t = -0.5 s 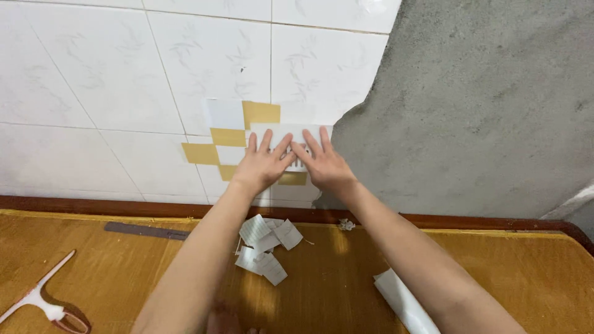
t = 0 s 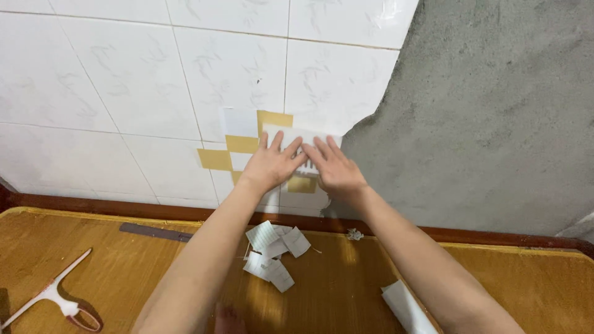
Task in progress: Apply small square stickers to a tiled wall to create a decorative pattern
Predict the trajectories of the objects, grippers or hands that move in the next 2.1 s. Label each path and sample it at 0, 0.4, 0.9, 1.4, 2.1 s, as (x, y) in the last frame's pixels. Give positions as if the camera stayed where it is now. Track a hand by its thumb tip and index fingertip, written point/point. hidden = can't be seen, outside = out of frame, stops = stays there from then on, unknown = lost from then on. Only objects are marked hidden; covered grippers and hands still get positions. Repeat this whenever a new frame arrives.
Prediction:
white rectangular sheet with dark markings: (300, 151) (299, 150) (303, 145) (304, 146) (297, 178)
left hand: (289, 161)/(305, 150) (294, 157)/(306, 146) (294, 156)/(306, 145) (294, 158)/(308, 147) (293, 182)/(297, 170)
right hand: (323, 164)/(304, 145) (326, 160)/(303, 142) (325, 164)/(305, 141) (326, 167)/(306, 143) (331, 199)/(297, 169)

